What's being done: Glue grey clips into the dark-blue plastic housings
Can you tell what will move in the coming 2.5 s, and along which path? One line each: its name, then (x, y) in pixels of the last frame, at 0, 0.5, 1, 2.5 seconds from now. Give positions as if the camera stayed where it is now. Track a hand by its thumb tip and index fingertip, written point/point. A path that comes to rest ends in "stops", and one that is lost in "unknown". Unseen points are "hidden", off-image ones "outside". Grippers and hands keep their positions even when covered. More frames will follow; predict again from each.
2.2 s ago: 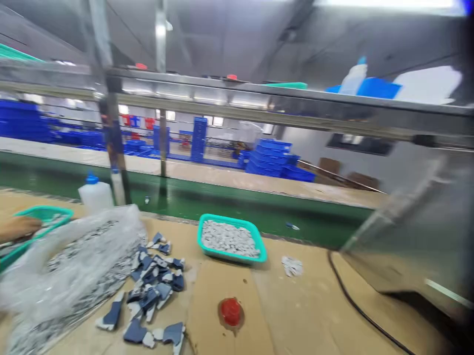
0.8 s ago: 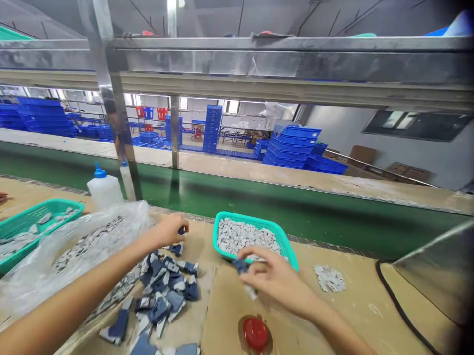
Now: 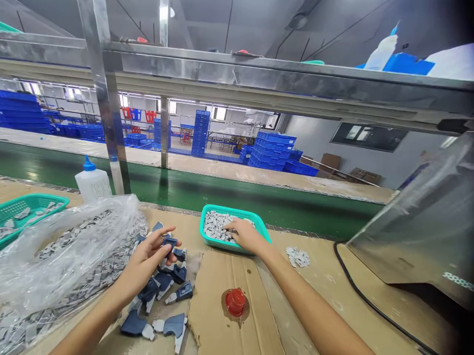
dark-blue housing with grey tip: (170, 244) (173, 240) (214, 293) (217, 293)
small grey clip: hidden hidden (231, 313) (242, 311)
left hand: (173, 241)/(174, 228) (189, 253)/(183, 238) (231, 310)/(223, 299) (230, 314)/(221, 293)
right hand: (228, 234)/(228, 230) (232, 229)/(230, 228) (238, 326)/(233, 314) (257, 311)/(247, 309)

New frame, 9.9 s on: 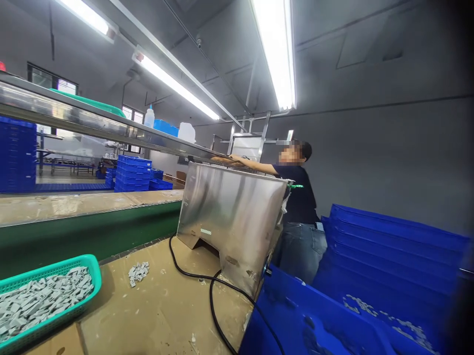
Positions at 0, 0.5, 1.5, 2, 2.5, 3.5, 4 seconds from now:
small grey clip: hidden (37, 354) outside outside (8, 348) outside hidden

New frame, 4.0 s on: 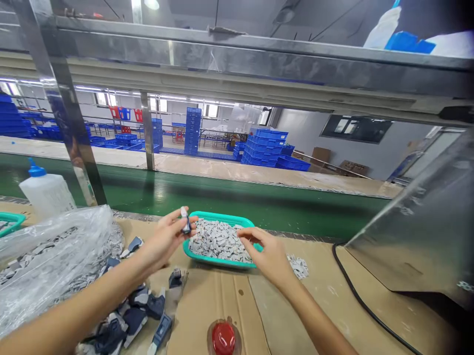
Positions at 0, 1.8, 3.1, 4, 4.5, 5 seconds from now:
dark-blue housing with grey tip: (186, 222) (147, 206) (147, 206) hidden hidden hidden
dark-blue housing with grey tip: (176, 279) (174, 277) (193, 301) (192, 307) (176, 220) (175, 218)
small grey clip: hidden (229, 332) (231, 324) (201, 306) hidden hidden
left hand: (186, 218)/(188, 209) (168, 280)/(179, 282) (204, 315)/(209, 296) (205, 321)/(209, 301) (181, 224)/(176, 222) (190, 204)/(186, 192)
right hand: (239, 239)/(233, 236) (250, 338)/(237, 340) (248, 327)/(238, 321) (218, 312)/(202, 314) outside outside

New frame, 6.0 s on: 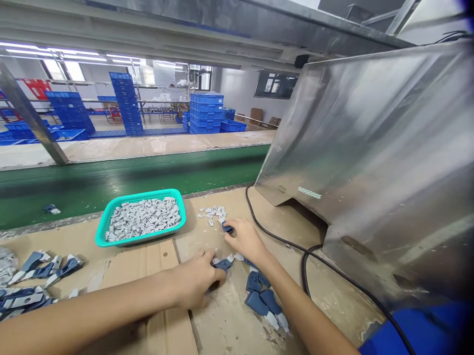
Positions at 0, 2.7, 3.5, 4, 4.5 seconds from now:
handful of dark-blue housings: (261, 294) (31, 286) hidden hidden hidden
dark-blue housing with grey tip: hidden hidden (275, 294) (184, 319) outside
left hand: (211, 303)/(221, 284) outside (50, 348)/(71, 304) (33, 324)/(59, 289) outside/(40, 344)
right hand: (227, 233)/(223, 225) (163, 270)/(154, 259) (270, 288)/(260, 269) unknown

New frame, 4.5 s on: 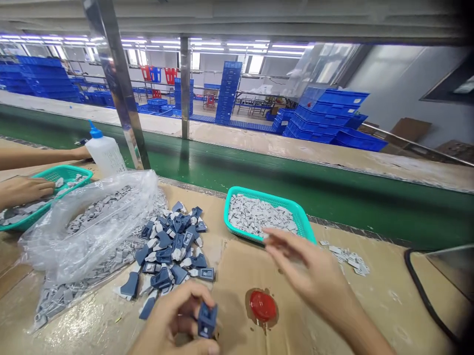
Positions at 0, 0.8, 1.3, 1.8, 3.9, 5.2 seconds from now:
dark-blue housing with grey tip: (207, 319) (219, 265) (230, 312) (240, 307) (224, 295) (215, 191)
small grey clip: (265, 236) (267, 283) (259, 336) (281, 317) hidden hidden
left hand: (221, 348)/(213, 309) (251, 275)/(244, 262) (267, 344)/(255, 314) (239, 315)/(238, 279) (224, 283)/(219, 256) (225, 292)/(222, 277)
right hand: (267, 250)/(259, 236) (272, 280)/(269, 279) unknown

